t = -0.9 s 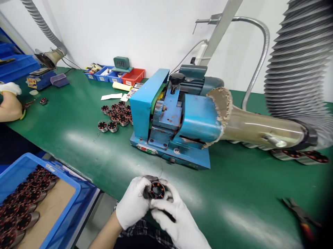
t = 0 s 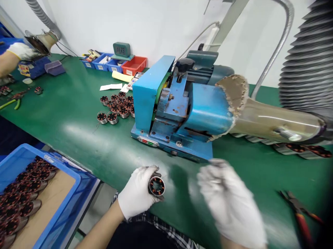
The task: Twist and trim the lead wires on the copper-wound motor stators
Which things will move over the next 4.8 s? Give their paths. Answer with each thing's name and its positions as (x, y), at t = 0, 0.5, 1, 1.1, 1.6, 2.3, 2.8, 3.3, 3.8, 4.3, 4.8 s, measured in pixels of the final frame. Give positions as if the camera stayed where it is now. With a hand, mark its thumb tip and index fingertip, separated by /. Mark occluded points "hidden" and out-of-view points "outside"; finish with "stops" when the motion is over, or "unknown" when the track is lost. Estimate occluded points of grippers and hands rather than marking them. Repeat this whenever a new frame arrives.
copper-wound motor stator: (157, 185) (154, 184) (155, 187) (157, 188) hidden hidden (163, 193) (163, 192) (167, 193) (166, 199) (164, 190)
left hand: (161, 199)/(157, 168) (155, 191)/(157, 166) (156, 193)/(153, 192) (147, 189)/(143, 196) (158, 207)/(174, 173) (169, 194)/(171, 193) (166, 199)/(170, 186) (167, 202)/(171, 192) (170, 215)/(180, 215) (165, 207)/(179, 202) unknown
right hand: (211, 165)/(207, 164) (154, 191)/(153, 196) (165, 185)/(170, 193) (166, 184)/(172, 192) (162, 199)/(154, 182) (175, 188)/(180, 199) (175, 195)/(165, 191) (185, 194)/(178, 200) (180, 194)/(187, 213) (180, 195)/(186, 211) (174, 186)/(175, 196)

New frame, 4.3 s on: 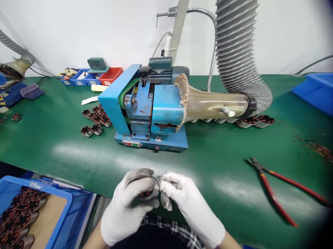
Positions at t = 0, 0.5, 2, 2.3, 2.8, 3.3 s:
copper-wound motor stator: (148, 190) (150, 184) (146, 180) (149, 181) stops
right hand: (157, 183)/(164, 195) (155, 177)/(159, 187) (151, 171)/(152, 171) (154, 184)/(156, 168) (157, 163)/(156, 165) (167, 168)/(165, 165)

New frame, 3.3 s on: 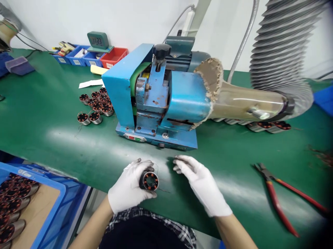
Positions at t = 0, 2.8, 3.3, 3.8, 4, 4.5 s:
copper-wound motor stator: (150, 181) hidden hidden (139, 179) (139, 179) (139, 182)
left hand: (154, 195)/(153, 169) (143, 204)/(147, 183) unknown

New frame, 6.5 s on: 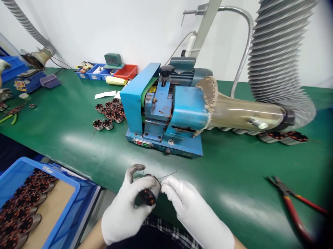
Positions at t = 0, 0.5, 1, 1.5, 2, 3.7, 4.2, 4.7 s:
copper-wound motor stator: (149, 194) (150, 191) (148, 191) (147, 185) hidden (177, 204) (176, 205) (154, 184)
red-handled cutting pliers: (288, 195) (288, 195) (288, 195) (288, 195) (288, 195) (202, 246) (220, 242) (240, 238)
left hand: (143, 197)/(153, 191) (151, 204)/(154, 200) (143, 198)/(145, 182) (149, 190)/(152, 176) (162, 231)/(154, 178) (179, 210)/(181, 209) (178, 212)/(181, 211) (155, 191)/(151, 165)
right hand: (165, 187)/(163, 196) (165, 189)/(167, 203) (159, 188)/(165, 203) (161, 187)/(168, 193) (155, 198)/(149, 184) outside/(191, 243) unknown

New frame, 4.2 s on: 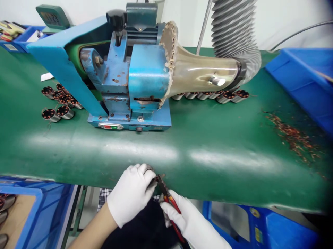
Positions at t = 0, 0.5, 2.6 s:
copper-wound motor stator: (150, 177) (127, 165) hidden
red-handled cutting pliers: (186, 194) (200, 186) (164, 188)
left hand: (152, 182)/(155, 180) (129, 171)/(121, 147) (137, 168)/(140, 166)

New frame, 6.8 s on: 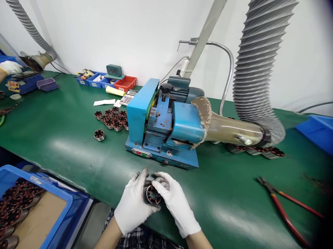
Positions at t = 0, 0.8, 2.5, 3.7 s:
copper-wound motor stator: (153, 194) (153, 202) hidden (161, 200)
left hand: (153, 204)/(146, 170) (158, 211)/(153, 178) (192, 248)/(197, 200) (160, 203)/(167, 195)
right hand: (153, 181)/(152, 177) (157, 196)/(153, 192) (165, 203)/(158, 190) (164, 199)/(169, 216)

